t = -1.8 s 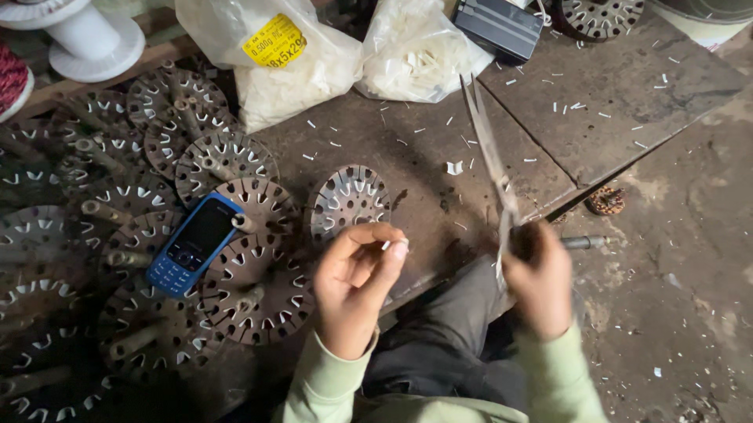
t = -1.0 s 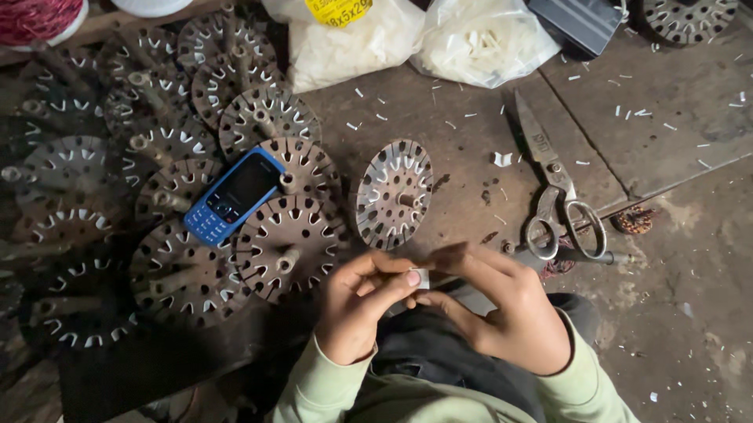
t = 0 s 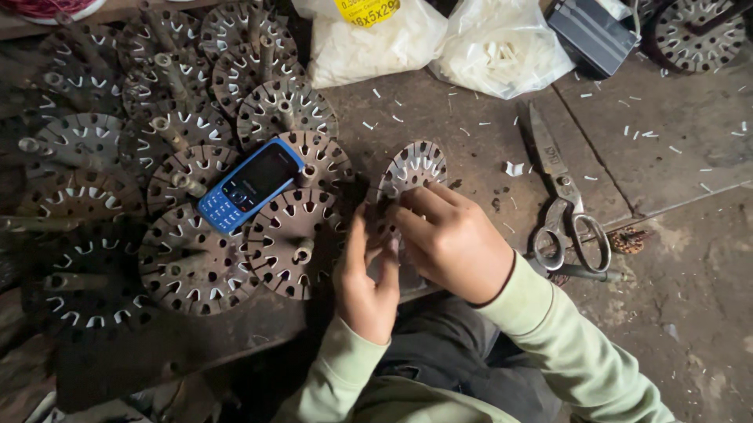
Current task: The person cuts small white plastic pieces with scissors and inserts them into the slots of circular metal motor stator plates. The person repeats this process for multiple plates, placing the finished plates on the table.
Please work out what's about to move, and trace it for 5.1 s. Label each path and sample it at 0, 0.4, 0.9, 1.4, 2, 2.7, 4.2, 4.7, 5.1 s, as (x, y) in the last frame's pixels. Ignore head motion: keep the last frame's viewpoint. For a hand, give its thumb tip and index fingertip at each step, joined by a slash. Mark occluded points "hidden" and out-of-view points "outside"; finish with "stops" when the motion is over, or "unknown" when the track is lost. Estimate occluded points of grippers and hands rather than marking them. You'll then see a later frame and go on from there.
large metal scissors: (564, 186) (564, 186) (564, 186) (564, 188) (551, 238) (520, 264) (531, 272) (518, 273) (516, 267)
round slotted stator plate with shaft: (408, 188) (403, 201) (401, 205) (412, 186) stops
small white plastic piece: (398, 229) (392, 202) hidden hidden hidden hidden hidden hidden hidden
small white plastic piece: (514, 169) (514, 169) (514, 169) (514, 169) (510, 181) (501, 194) (491, 200) (487, 214) (484, 226)
left hand: (394, 241)/(365, 199) (390, 225)/(367, 184) (386, 214)/(371, 191) (497, 219)/(509, 189) (507, 184)/(517, 178) (498, 195)/(500, 187) (482, 218)/(486, 201) (466, 223)/(466, 216) (467, 237)/(465, 222)
right hand: (407, 239)/(394, 215) (398, 203)/(401, 151) (391, 205)/(393, 152) (538, 227)/(559, 208) (523, 274)/(533, 279) (485, 318)/(509, 299) (493, 333)/(532, 311) (490, 321)/(527, 323) (491, 318)/(525, 315)

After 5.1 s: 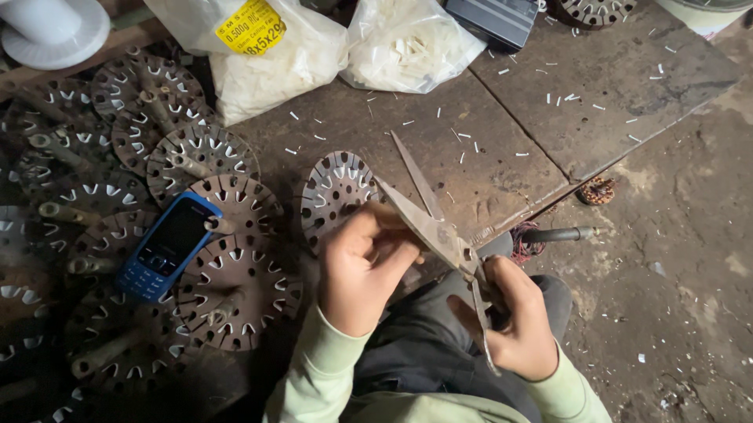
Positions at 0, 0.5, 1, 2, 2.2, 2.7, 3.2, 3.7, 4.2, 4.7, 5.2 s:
large metal scissors: (467, 257) (481, 184) (414, 186) stops
round slotted stator plate with shaft: (339, 200) (339, 200) (339, 200) (339, 200) (339, 200) (343, 186) (343, 210) (339, 210) (339, 225) (390, 250) (410, 266)
small white plastic piece: (425, 225) (424, 242) (410, 292) (359, 285) (355, 273) (345, 244) (336, 217) hidden hidden hidden hidden
left hand: (413, 238)/(407, 224) (416, 249)/(419, 235) (402, 296)/(397, 282) (352, 293)/(351, 280) (327, 272)/(302, 246) (344, 257)/(314, 222) (353, 228)/(315, 211) (341, 233)/(315, 217) (340, 249)/(317, 235) (376, 272)/(361, 255) (395, 281)/(383, 256)
right hand: (462, 309)/(493, 299) (489, 230)/(504, 219) (425, 311)/(418, 278) (381, 286)/(371, 274) (367, 255)/(345, 231) (347, 248)/(331, 227) (358, 205)/(343, 166) (343, 218)/(331, 164) (342, 237)/(332, 180) (399, 266)/(407, 218) (438, 261)/(429, 236)

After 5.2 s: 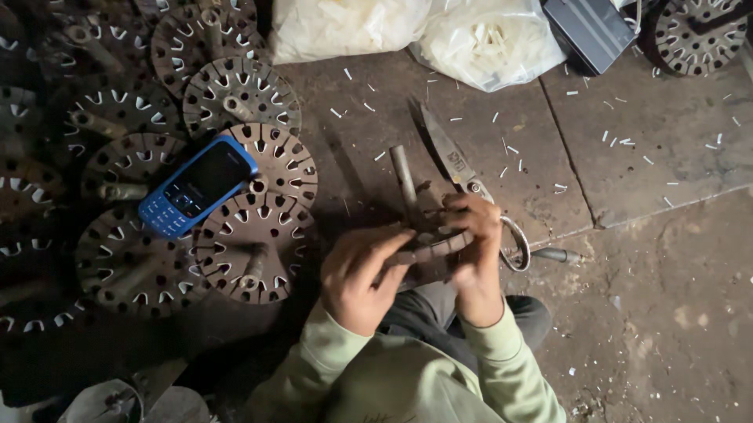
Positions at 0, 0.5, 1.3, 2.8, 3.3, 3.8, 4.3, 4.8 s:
round slotted stator plate with shaft: (431, 247) (432, 251) (366, 100) (377, 83) stops
round slotted stator plate with shaft: (697, 34) (697, 34) (687, 26) (419, 215) (425, 214) (421, 208) (443, 204) (442, 203)
left hand: (406, 254)/(406, 229) (417, 202)/(426, 189) (361, 77)/(354, 67) (403, 210)/(393, 182) (395, 207)/(396, 176) (395, 199)/(389, 174) (411, 187)/(413, 155) (406, 194)/(425, 151)
right hand: (458, 250)/(453, 221) (476, 232)/(459, 219) outside (430, 215)/(437, 185) (414, 206)/(431, 177) (419, 198)/(436, 171) (437, 187)/(464, 154) (420, 189)/(459, 162)

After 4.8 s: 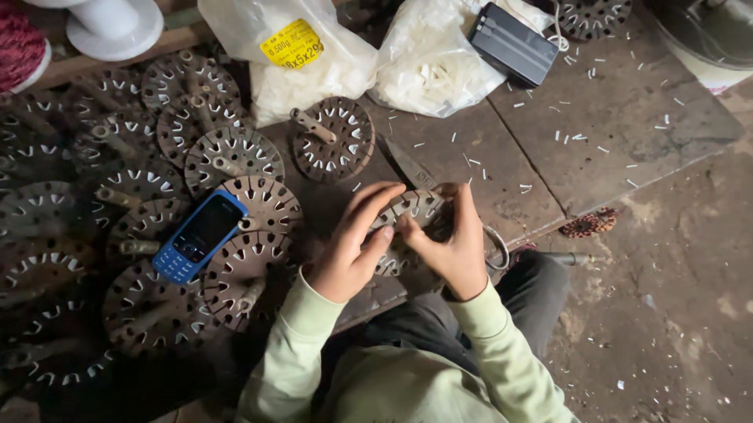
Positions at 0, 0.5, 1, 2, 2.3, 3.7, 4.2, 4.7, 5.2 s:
round slotted stator plate with shaft: (408, 229) (415, 228) (392, 227) (392, 228) (388, 227) (389, 229) (391, 234) (404, 226) (391, 227)
left hand: (389, 228)/(397, 187) (395, 224)/(383, 198) (384, 210)/(381, 186) (376, 215)/(374, 187) (375, 210)/(380, 181) (375, 215)/(374, 186) (384, 219)/(389, 186) (398, 215)/(389, 187) (390, 211)/(389, 185)
right hand: (404, 221)/(435, 192) (419, 211)/(446, 198) (398, 218)/(423, 200) (403, 216)/(419, 185) (394, 213)/(423, 191) (405, 218)/(422, 194) (398, 222)/(431, 210) (416, 215)/(442, 201) (412, 217)/(435, 201)

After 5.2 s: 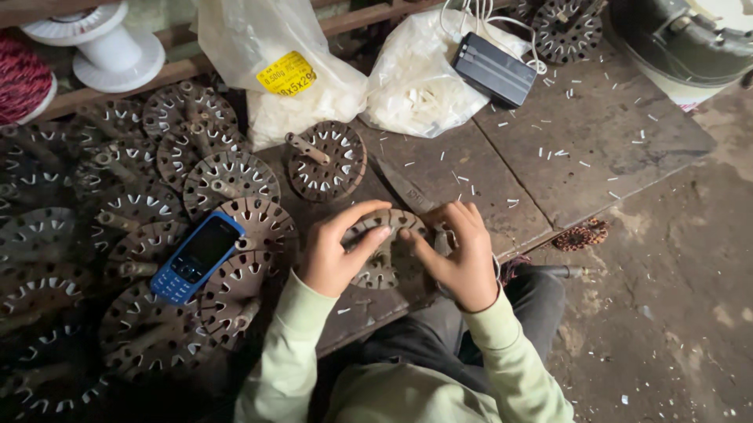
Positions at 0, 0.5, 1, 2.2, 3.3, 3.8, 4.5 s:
round slotted stator plate with shaft: (385, 247) (387, 247) (395, 243) (387, 246) (387, 243) (399, 241) (401, 239)
right hand: (405, 236)/(427, 220) (396, 235)/(432, 226) (408, 235)/(429, 215) (401, 231)/(430, 219) (406, 232)/(431, 226) (409, 227)/(437, 212) (416, 226)/(439, 209)

